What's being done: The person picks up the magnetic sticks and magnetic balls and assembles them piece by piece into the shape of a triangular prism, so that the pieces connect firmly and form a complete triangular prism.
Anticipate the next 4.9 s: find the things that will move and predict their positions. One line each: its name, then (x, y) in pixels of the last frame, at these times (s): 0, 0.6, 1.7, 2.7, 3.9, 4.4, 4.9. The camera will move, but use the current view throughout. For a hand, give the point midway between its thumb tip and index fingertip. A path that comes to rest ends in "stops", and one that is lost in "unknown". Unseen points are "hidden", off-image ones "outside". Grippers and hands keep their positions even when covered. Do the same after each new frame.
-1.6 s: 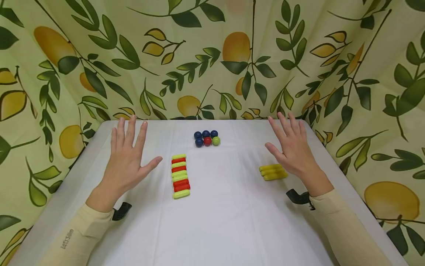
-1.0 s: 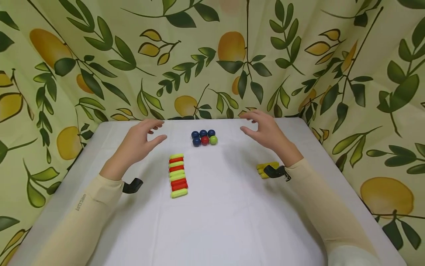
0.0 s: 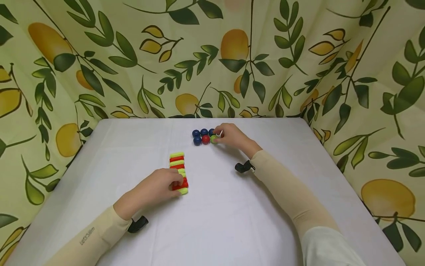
green magnetic ball: (214, 138) (215, 141) (222, 146) (218, 169) stops
light green magnetic stick: (181, 191) (181, 190) (179, 180) (182, 182) (204, 167) (208, 169) (208, 169)
left hand: (181, 194) (179, 193) (178, 185) (182, 186) (206, 169) (209, 171) (209, 171)
right hand: (215, 138) (215, 141) (222, 148) (219, 172) stops

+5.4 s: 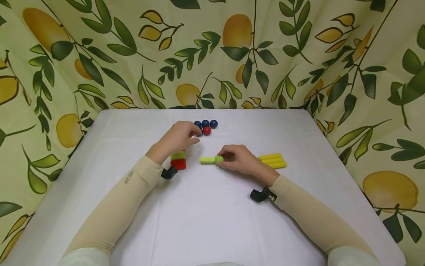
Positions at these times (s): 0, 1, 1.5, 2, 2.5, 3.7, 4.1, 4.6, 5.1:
light green magnetic stick: (208, 160) (208, 161) (208, 159) (210, 155) (212, 153) (212, 152) (213, 151) (213, 149) (214, 147)
dark blue magnetic ball: (199, 132) (199, 132) (197, 129) (197, 126) (198, 140) (201, 150) (201, 147) (203, 144) (206, 142)
left hand: (202, 139) (201, 132) (200, 130) (198, 128) (199, 141) (201, 151) (195, 143) (182, 148) (181, 167)
right hand: (221, 163) (220, 164) (221, 162) (223, 158) stops

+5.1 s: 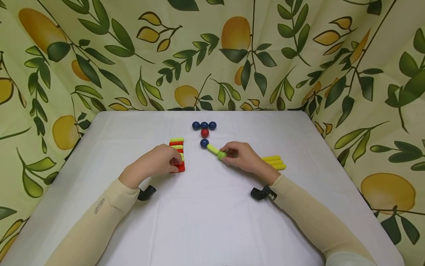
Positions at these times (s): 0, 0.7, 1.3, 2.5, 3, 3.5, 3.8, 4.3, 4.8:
dark blue magnetic ball: (205, 143) (204, 143) (204, 143) hidden hidden (209, 140) (209, 140) (212, 140) (214, 140)
red magnetic stick: (180, 169) (181, 171) (187, 163) (210, 155) stops
left hand: (180, 170) (181, 174) (190, 168) (215, 157) (217, 158) (216, 158) (216, 158) (214, 154) (204, 129)

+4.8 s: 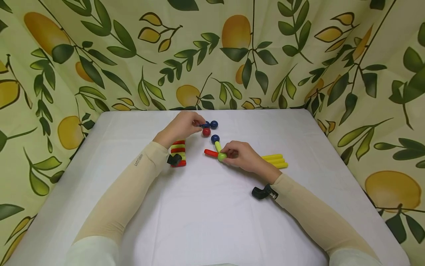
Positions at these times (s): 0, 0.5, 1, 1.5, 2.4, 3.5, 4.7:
red magnetic ball: (207, 132) (207, 133) (206, 134) (204, 134) (199, 144) (202, 147) (201, 147)
left hand: (205, 128) (210, 129) (210, 133) (207, 134) (201, 145) (202, 144) (181, 169)

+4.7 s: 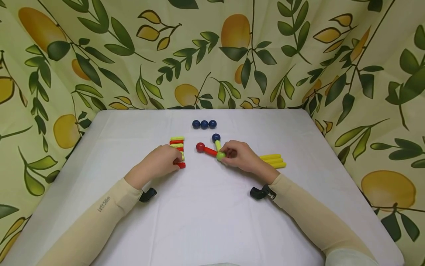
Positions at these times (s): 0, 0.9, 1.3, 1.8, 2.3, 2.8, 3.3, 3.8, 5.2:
red magnetic stick: (180, 165) (196, 139) (206, 132) (208, 137) (209, 142) (209, 142) (205, 143) stops
left hand: (179, 169) (198, 141) (209, 133) (211, 139) (212, 141) (212, 142) (209, 141) (192, 123) (178, 136)

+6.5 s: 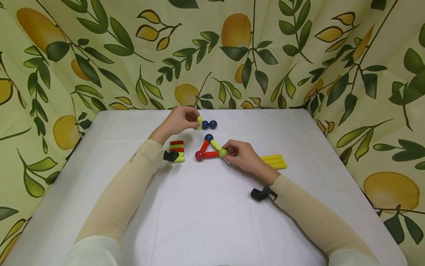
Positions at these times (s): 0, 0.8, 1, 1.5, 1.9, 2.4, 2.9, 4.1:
light green magnetic stick: (199, 123) (209, 130) stops
left hand: (201, 122) (211, 129) (211, 129) (211, 130) (211, 129) (189, 118) (178, 133) (180, 139)

